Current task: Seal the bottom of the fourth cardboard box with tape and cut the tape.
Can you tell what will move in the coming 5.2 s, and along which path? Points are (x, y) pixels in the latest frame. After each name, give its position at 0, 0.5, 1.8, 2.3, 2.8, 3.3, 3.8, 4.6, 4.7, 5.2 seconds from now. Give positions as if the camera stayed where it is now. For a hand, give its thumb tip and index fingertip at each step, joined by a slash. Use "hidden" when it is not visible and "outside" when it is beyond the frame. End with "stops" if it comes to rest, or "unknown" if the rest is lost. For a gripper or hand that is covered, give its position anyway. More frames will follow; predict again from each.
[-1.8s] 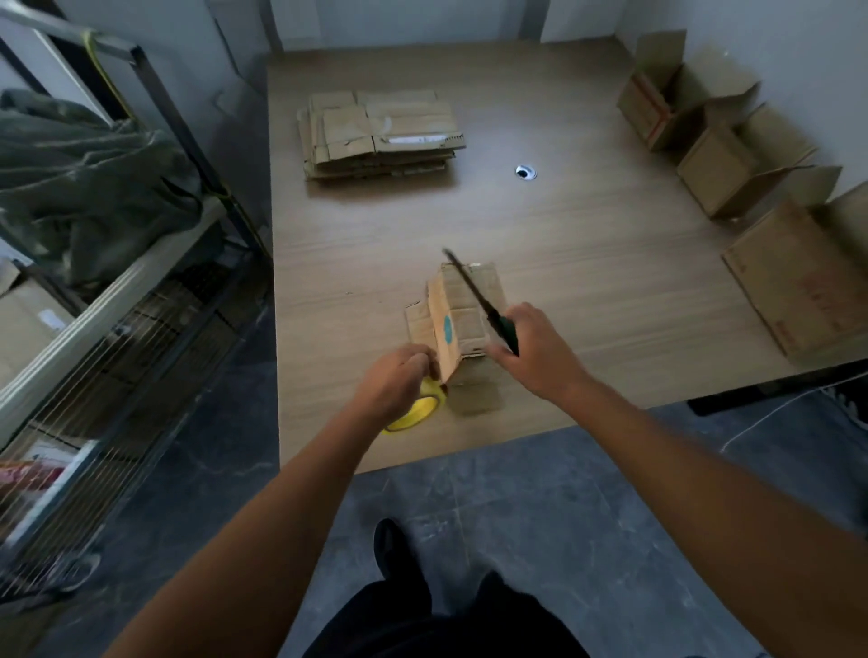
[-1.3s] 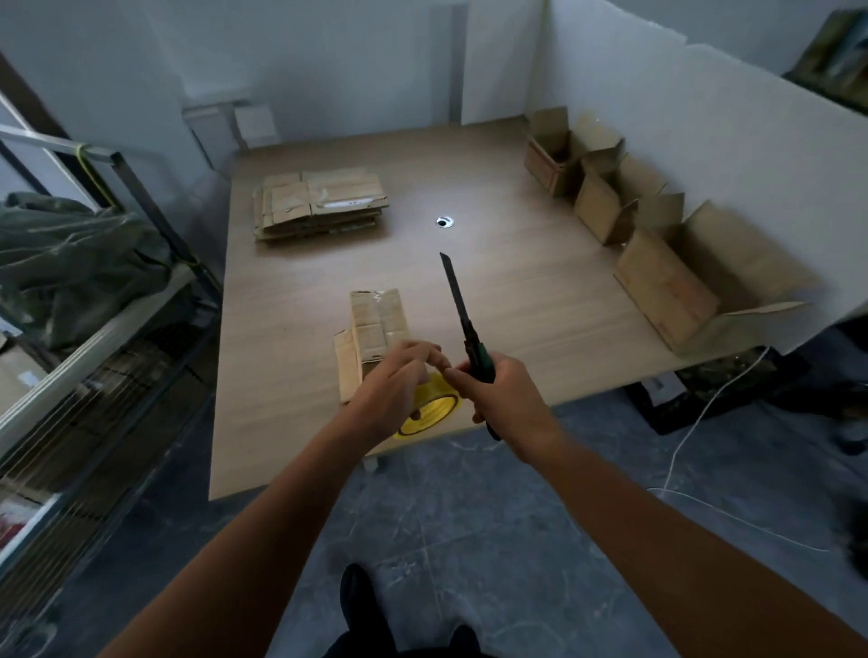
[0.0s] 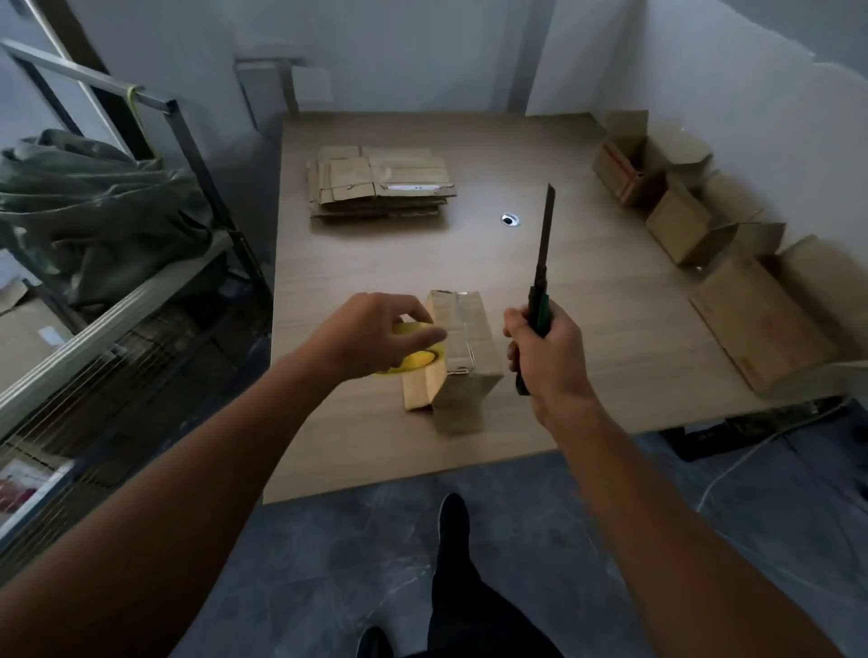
yellow tape roll: (412, 350) (394, 307) (390, 334) (420, 346) (461, 362) (534, 438) (484, 433) (432, 379) (431, 382) (434, 389)
green-handled utility knife: (538, 289) (524, 284) (446, 325) (440, 339) (510, 315) (565, 373) (533, 376) (534, 339) (524, 344) (533, 355)
left hand: (442, 330)/(430, 323) (432, 292)/(420, 295) (411, 312)/(409, 310) (406, 303)/(404, 307) (463, 326)/(482, 330) (533, 408)/(540, 380) (483, 407)/(475, 405) (464, 353)/(442, 355) (459, 359)/(436, 360) (454, 365)/(437, 371)
right hand: (511, 312)/(514, 319) (507, 296)/(510, 297) (442, 319)/(453, 343) (435, 330)/(450, 346) (495, 334)/(495, 336) (553, 398)/(552, 403) (520, 395)/(518, 414) (523, 352)/(523, 363) (514, 356)/(515, 369) (524, 356)/(529, 369)

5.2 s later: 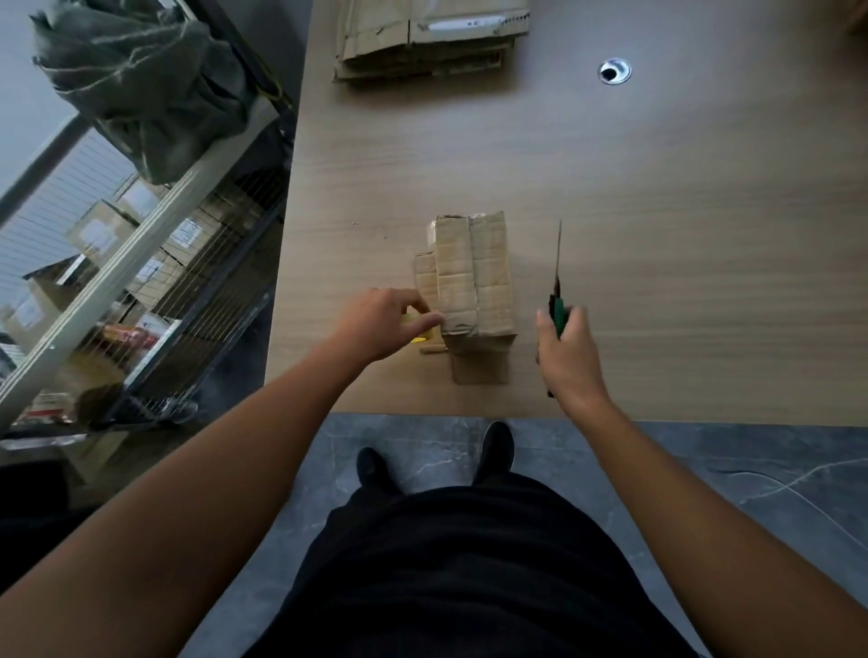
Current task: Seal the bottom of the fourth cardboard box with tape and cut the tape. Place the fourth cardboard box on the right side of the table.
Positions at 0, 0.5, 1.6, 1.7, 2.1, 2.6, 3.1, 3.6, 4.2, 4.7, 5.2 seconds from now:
yellow tape roll: (415, 335) (415, 318) (265, 339) (264, 338) (278, 342) stops
green-handled utility knife: (557, 307) (451, 336) (370, 353) (346, 357) (353, 336) stops
small cardboard box with blue and white label: (469, 285) (469, 285) (469, 285) (469, 285) (469, 285) (469, 285) (469, 285) (478, 271) (483, 271) (505, 259) (520, 257)
left hand: (440, 312)/(426, 312) (415, 322)/(423, 305) (297, 352)/(300, 350) (294, 361)/(301, 360) (296, 371)/(303, 357) (302, 360)/(300, 332) (417, 308)/(409, 247) (463, 286)/(440, 250) (472, 227)/(448, 198) (496, 207)/(487, 186) (498, 202)/(497, 206)
right hand: (540, 309)/(548, 325) (442, 337)/(467, 346) (367, 367)/(398, 368) (345, 368)/(370, 367) (356, 362)/(378, 340) (330, 353)/(356, 325) (465, 326)/(518, 293) (491, 296)/(514, 258) (491, 289)/(522, 256) (551, 256)/(584, 247) (566, 252)/(620, 247)

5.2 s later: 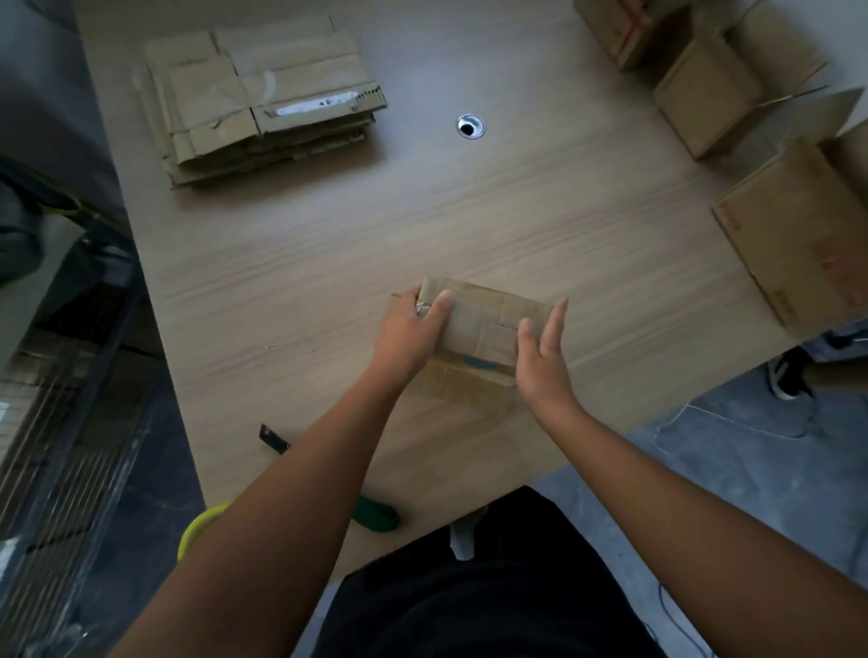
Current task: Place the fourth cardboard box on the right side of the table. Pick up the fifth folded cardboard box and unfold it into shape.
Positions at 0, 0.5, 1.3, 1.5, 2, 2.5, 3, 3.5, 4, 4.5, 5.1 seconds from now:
small cardboard box with blue and white label: (481, 334) (510, 329) (538, 384) (503, 406) (497, 391) (484, 384) (528, 381) (607, 176) (567, 43) (561, 23) (561, 23)
brown cardboard box with white label strip: (269, 81) (269, 81) (269, 81) (269, 81) (269, 81) (269, 81) (269, 81) (269, 81) (269, 81) (269, 81) (286, 75)
left hand: (446, 291)/(437, 289) (498, 326)/(464, 302) (478, 439)/(467, 415) (445, 421)/(445, 413) (500, 382)/(445, 345) (455, 390)/(451, 402) (553, 471)/(557, 463) (632, 222)/(640, 217) (583, 45)/(588, 36) outside (259, 81)/(204, 87)
right hand: (526, 319)/(565, 297) (602, 299)/(602, 313) (709, 420)/(711, 378) (648, 440)/(672, 366) (559, 388)/(561, 340) (536, 407)/(552, 351) (682, 456)/(672, 386) (796, 209)/(802, 158) outside outside (347, 63)/(357, 38)

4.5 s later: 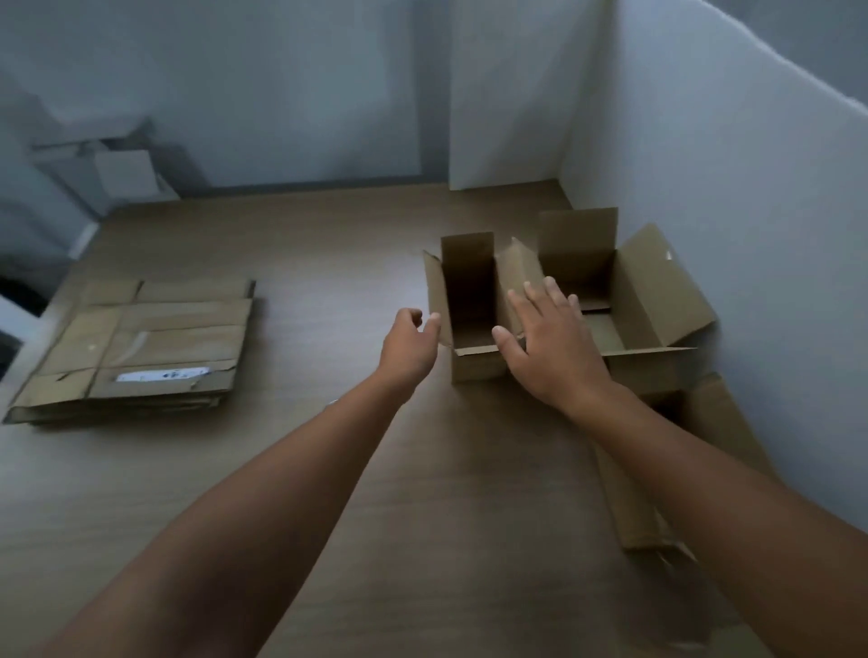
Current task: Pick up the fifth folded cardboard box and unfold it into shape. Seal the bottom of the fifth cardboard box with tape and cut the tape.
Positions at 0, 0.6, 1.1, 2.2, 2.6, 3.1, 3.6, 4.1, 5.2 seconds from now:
brown cardboard box with white label strip: (147, 345) (159, 336) (108, 350) outside outside outside outside outside outside
left hand: (432, 314)/(422, 315) (108, 350)/(73, 341) (10, 353)/(6, 325) outside outside outside outside outside outside
right hand: (497, 324)/(511, 285) (187, 352)/(226, 320) (138, 342)/(190, 306) outside outside outside outside outside outside

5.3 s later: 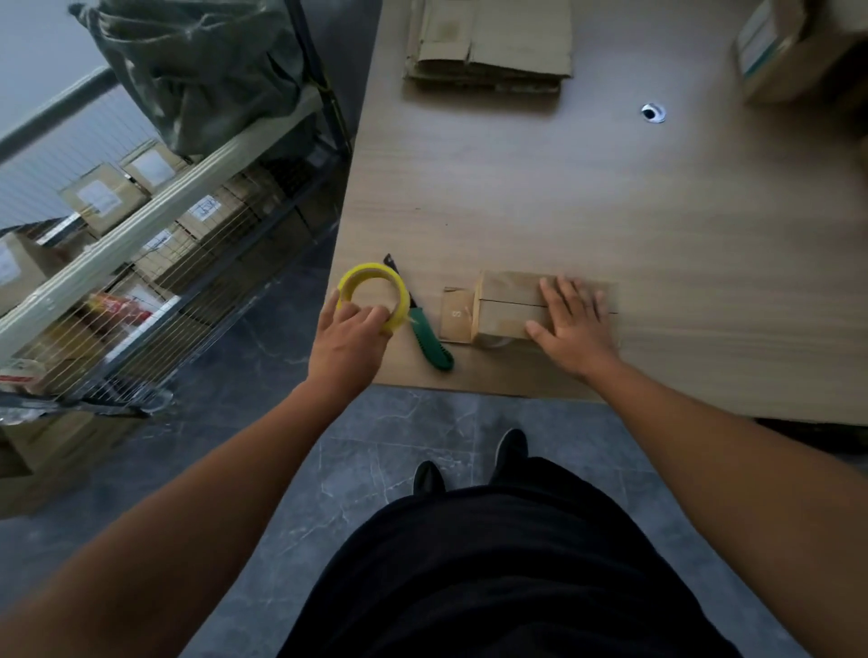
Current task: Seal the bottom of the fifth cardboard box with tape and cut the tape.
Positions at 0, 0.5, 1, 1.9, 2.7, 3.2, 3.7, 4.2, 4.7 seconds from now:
yellow tape roll: (373, 297) (513, 284) (517, 291) (520, 290) (456, 272) (460, 270) (462, 271) (464, 271) hidden
green-handled utility knife: (416, 313) (416, 313) (416, 313) (416, 313) (416, 313) (416, 313) (417, 311) (514, 361) (520, 276)
brown cardboard box with white label strip: (537, 308) (557, 312) (563, 312) (564, 309) (534, 301) (539, 301) stops
left hand: (385, 334)/(381, 323) (526, 322)/(527, 301) (536, 329)/(518, 310) (535, 329)/(519, 312) (485, 273)/(467, 263) (486, 272)/(483, 244) (485, 273)/(483, 251) (485, 273)/(478, 256) (478, 272)/(467, 272)
right hand: (529, 321)/(545, 280) (550, 317)/(551, 301) (622, 300)/(628, 310) (590, 289)/(581, 267) (563, 286)/(567, 270) (548, 284)/(572, 256) (416, 352)/(439, 330) (511, 382)/(510, 385) (507, 293)/(521, 300)

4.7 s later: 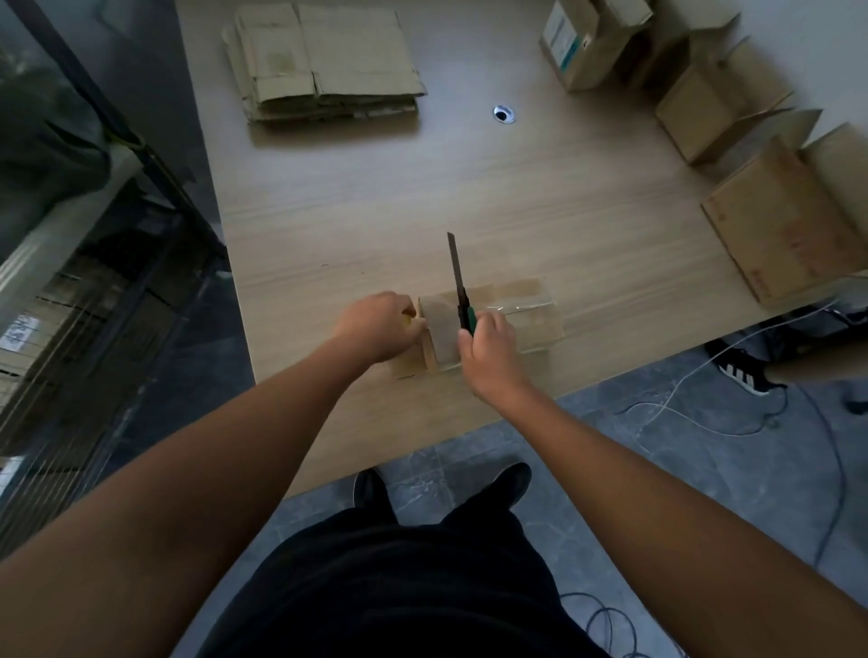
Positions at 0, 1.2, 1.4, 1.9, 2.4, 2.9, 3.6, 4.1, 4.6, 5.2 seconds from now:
yellow tape roll: hidden (365, 327) (370, 338) (413, 422) (505, 502) (632, 557) (424, 448) (410, 284) (407, 279) (414, 282)
green-handled utility knife: (465, 309) (457, 317) (453, 319) (467, 354) (589, 414) (686, 492) (632, 338) (535, 231) (509, 230) (463, 236)
left hand: (424, 319)/(409, 319) (390, 307)/(401, 318) (385, 311)/(391, 329) (426, 383)/(436, 404) (508, 473)/(518, 478) (631, 525)/(667, 528) (484, 416)/(481, 396) (454, 256)/(443, 256) (441, 253)/(425, 258) (441, 251)/(428, 259)
right hand: (461, 331)/(472, 330) (425, 326)/(464, 329) (424, 336)/(460, 344) (471, 387)/(481, 352) (573, 441)/(581, 440) (660, 530)/(669, 540) (601, 362)/(593, 385) (526, 240)/(525, 261) (497, 243)/(504, 255) (467, 241)/(471, 249)

